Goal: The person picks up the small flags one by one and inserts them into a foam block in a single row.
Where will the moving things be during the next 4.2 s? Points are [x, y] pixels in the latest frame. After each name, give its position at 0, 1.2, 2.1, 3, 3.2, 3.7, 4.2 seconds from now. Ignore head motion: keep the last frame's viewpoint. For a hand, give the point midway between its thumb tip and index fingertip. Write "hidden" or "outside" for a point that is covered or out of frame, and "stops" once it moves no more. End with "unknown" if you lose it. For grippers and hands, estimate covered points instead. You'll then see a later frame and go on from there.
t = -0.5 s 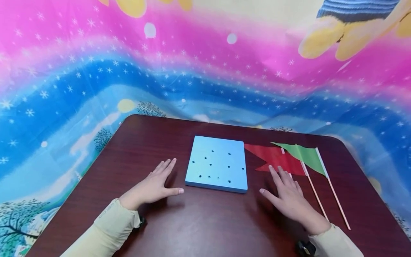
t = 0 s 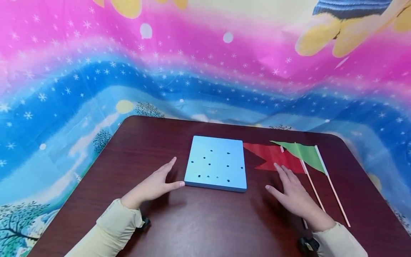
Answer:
red pennant flag on wooden stick: [273, 156] [273, 156] [273, 155] [269, 153] [269, 150] [275, 137] [290, 118]
left hand: [181, 170] [191, 172] stops
right hand: [273, 177] [303, 189] [300, 194] [299, 192] [294, 190] [290, 180] [283, 164]

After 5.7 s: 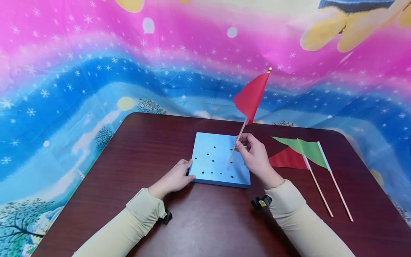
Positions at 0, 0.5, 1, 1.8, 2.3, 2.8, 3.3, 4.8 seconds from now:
red pennant flag on wooden stick: [250, 104] [227, 105] [216, 104] [205, 110] [199, 114] [199, 115] [223, 118] [223, 118]
right hand: [238, 142] [222, 139] [209, 138] [200, 140] [198, 142] [199, 143] [208, 144] [259, 153]

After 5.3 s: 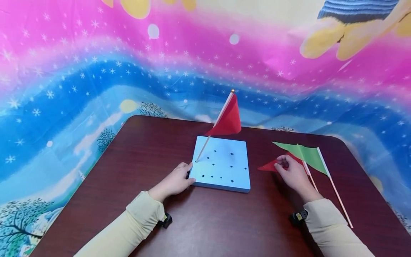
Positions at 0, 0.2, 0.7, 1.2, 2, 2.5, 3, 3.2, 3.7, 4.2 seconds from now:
red pennant flag on wooden stick: [293, 160] [293, 160] [293, 160] [293, 160] [293, 160] [293, 157] [292, 154] [291, 152] [284, 143] [288, 132]
right hand: [279, 163] [285, 165] [303, 175] [316, 181] [320, 185] unknown

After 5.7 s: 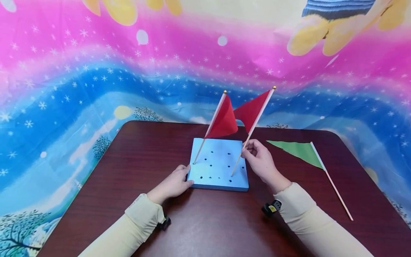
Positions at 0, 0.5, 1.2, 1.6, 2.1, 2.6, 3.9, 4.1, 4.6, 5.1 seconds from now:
red pennant flag on wooden stick: [252, 116] [243, 110] [224, 117] [222, 118] stops
right hand: [244, 148] [233, 143] [221, 142] [220, 143] [218, 146] [219, 147] [242, 152] [250, 152] [277, 152] [297, 154]

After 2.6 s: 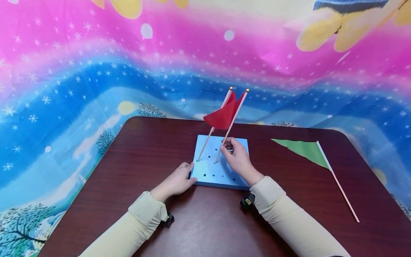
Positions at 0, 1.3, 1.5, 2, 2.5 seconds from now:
right hand: [224, 145] [247, 150] [255, 150] [283, 151] [303, 154]

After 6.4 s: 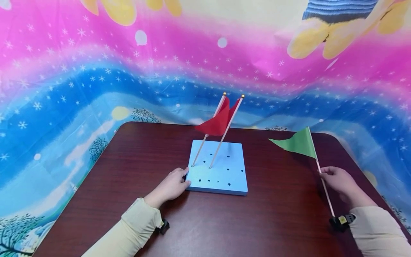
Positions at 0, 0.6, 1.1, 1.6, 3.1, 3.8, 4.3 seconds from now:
green pennant flag on wooden stick: [304, 145] [304, 127] [287, 118] [274, 115] [253, 120] [246, 124] [241, 127]
right hand: [324, 173] [302, 158] [282, 149] [267, 146] [245, 145] [241, 149] [239, 151]

